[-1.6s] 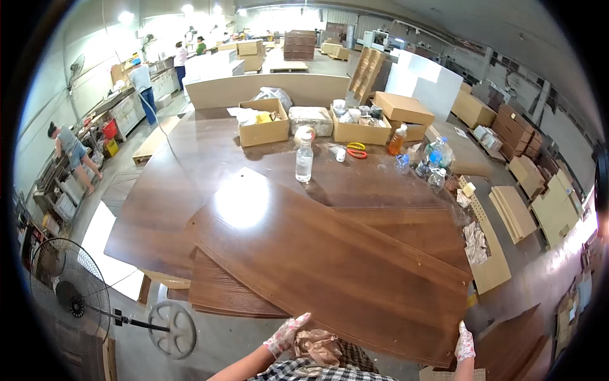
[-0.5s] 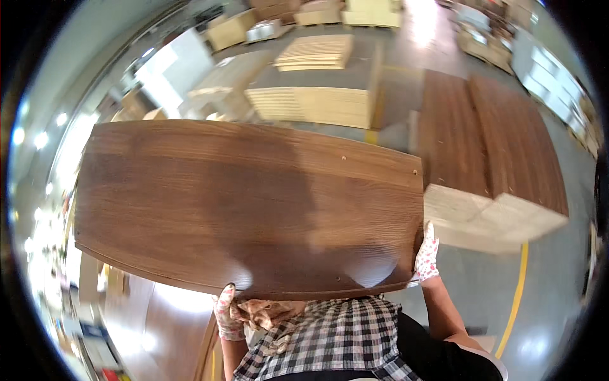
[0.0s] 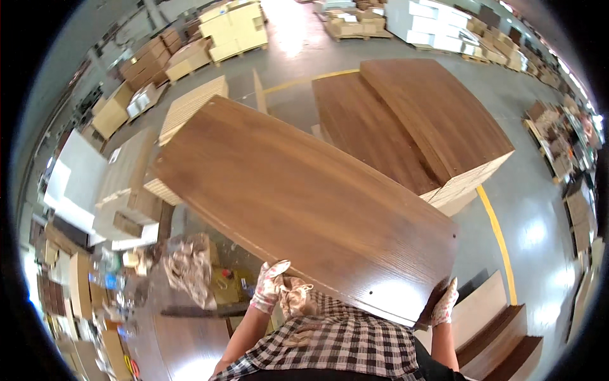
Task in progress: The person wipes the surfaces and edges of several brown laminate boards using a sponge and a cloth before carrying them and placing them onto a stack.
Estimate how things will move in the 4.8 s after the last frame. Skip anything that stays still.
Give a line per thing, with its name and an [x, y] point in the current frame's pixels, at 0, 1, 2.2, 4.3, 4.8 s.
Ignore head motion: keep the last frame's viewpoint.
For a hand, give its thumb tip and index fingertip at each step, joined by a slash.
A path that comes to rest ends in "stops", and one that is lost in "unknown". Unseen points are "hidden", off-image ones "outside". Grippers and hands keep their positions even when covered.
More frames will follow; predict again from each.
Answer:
brown laminate board: [304, 210] [349, 176] [356, 158] [351, 156] [353, 143]
stained beige cloth: [296, 295] [320, 204] [311, 173] [315, 174] [307, 171]
left hand: [281, 265]/[288, 261] [326, 177]/[328, 183] [327, 150]/[317, 160] [331, 150]/[329, 166] [309, 163]/[313, 162]
right hand: [457, 277]/[443, 283] [418, 271]/[409, 270] [403, 235]/[398, 239] [359, 232]/[352, 235] [345, 198]/[340, 200]

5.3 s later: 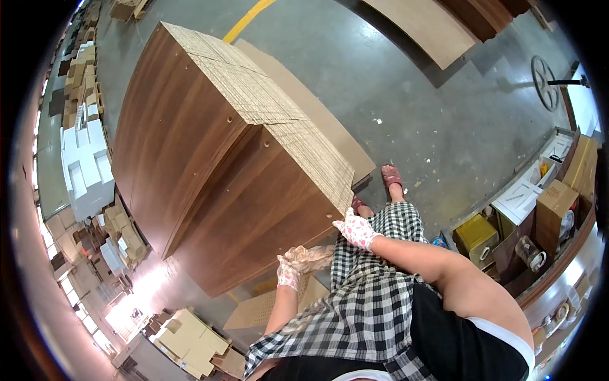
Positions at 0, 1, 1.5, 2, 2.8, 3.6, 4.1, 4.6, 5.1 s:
brown laminate board: [257, 211] [249, 213] [249, 223] [253, 227] [248, 220] stops
stained beige cloth: [311, 258] [314, 253] [310, 280] [315, 292] [323, 294] [325, 297] [328, 300] [325, 296] [311, 265]
left hand: [309, 261]/[301, 251] [282, 253]/[298, 247] [315, 278]/[309, 271] [321, 285]/[313, 278] [294, 284]/[310, 282] [292, 286]/[308, 282] [292, 289]/[309, 284] [292, 286]/[309, 282] [282, 255]/[301, 255]
right hand: [333, 226]/[348, 210] [316, 184]/[326, 167] [307, 202]/[312, 181] [304, 208]/[306, 183] [220, 103]/[229, 98] [231, 90]/[242, 83] [232, 98]/[244, 88] [236, 102]/[245, 92] [457, 171]/[459, 169]

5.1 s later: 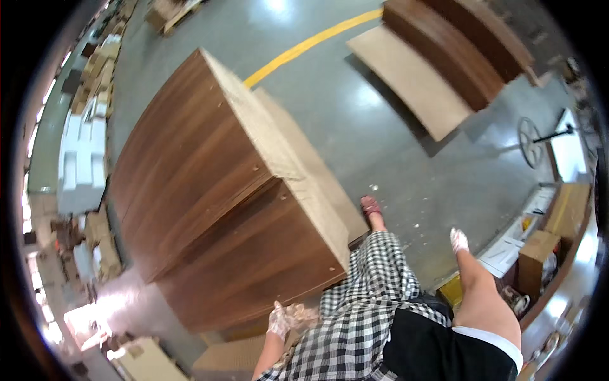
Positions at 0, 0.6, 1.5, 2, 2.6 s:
stained beige cloth: [301, 316] [327, 248] [537, 191] [571, 261] [553, 289]
left hand: [276, 303]/[294, 305] [355, 243]/[353, 250] [563, 181]/[559, 187] unknown
right hand: [446, 233]/[448, 230] [432, 235]/[433, 231] [540, 231]/[537, 225] [546, 265]/[543, 257] [545, 239]/[539, 235]

